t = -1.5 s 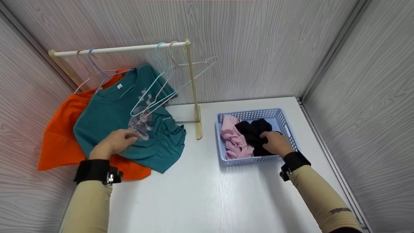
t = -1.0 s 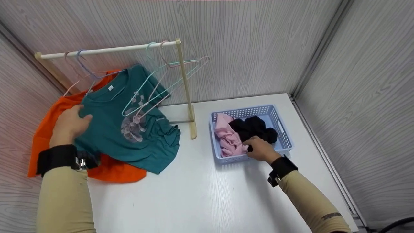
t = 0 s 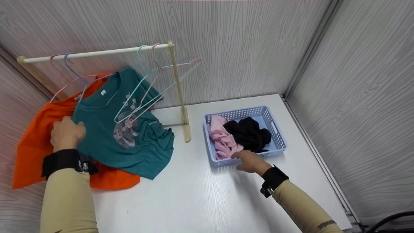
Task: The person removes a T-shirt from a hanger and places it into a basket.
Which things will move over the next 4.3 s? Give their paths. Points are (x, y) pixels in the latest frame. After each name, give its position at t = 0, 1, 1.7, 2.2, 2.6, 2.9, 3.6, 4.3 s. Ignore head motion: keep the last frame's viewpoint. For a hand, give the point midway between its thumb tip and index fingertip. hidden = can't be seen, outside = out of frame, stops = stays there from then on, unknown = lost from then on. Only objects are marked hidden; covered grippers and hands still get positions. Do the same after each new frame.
teal T-shirt: (119, 124) (121, 118) (106, 144) (106, 155) (110, 165) (130, 158) (175, 151) (182, 153)
blue hanger: (87, 83) (90, 71) (73, 105) (77, 128) (106, 144) (137, 133) (183, 120) (181, 124)
left hand: (73, 117) (74, 96) (53, 128) (51, 147) (73, 152) (105, 139) (152, 123) (169, 121)
right hand: (232, 160) (230, 169) (227, 170) (226, 171) (226, 169) (224, 155) (223, 130) (219, 128)

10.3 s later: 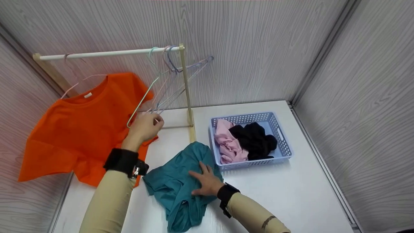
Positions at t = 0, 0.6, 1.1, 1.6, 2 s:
teal T-shirt: (182, 183) (186, 185) (187, 186) (191, 192) (197, 183)
left hand: (160, 119) (162, 152) (162, 157) stops
right hand: (188, 179) (194, 190) (194, 181) (198, 185) (201, 172)

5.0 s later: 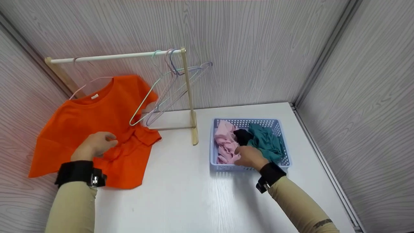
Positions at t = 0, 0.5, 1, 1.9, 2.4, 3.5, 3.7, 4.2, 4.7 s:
orange T-shirt: (100, 127) (100, 127) (109, 128) (115, 125) (104, 139) (145, 161) (160, 161) (173, 162) (177, 166)
pink hanger: (89, 83) (89, 83) (93, 82) (94, 74) (85, 97) (154, 136) (168, 131) (184, 129) (184, 135)
left hand: (116, 138) (67, 114) (72, 120) (76, 94) (54, 117) (121, 134) (136, 131) (156, 131) (178, 134)
right hand: (233, 155) (228, 163) (229, 167) (227, 168) (224, 168) (211, 147) (210, 141) (219, 136) (218, 138)

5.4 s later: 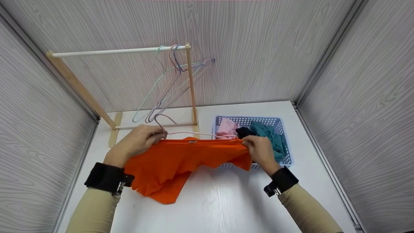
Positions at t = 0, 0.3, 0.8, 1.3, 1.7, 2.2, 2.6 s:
orange T-shirt: (181, 162) (178, 162) (179, 168) (180, 174) (180, 183) stops
pink hanger: (176, 135) (181, 129) (187, 130) (192, 125) (175, 120) (161, 115) (167, 97)
left hand: (163, 133) (168, 129) (180, 127) (187, 121) (168, 117) (152, 106) (161, 91)
right hand: (239, 138) (225, 141) (191, 160) (178, 179) (191, 179) (214, 175) (217, 177)

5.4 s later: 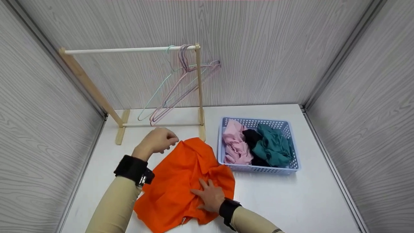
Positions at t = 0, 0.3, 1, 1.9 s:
orange T-shirt: (184, 184) (193, 189) (194, 195) (211, 165)
left hand: (174, 137) (173, 148) (174, 155) (170, 151)
right hand: (191, 194) (209, 189) (202, 195) (223, 142)

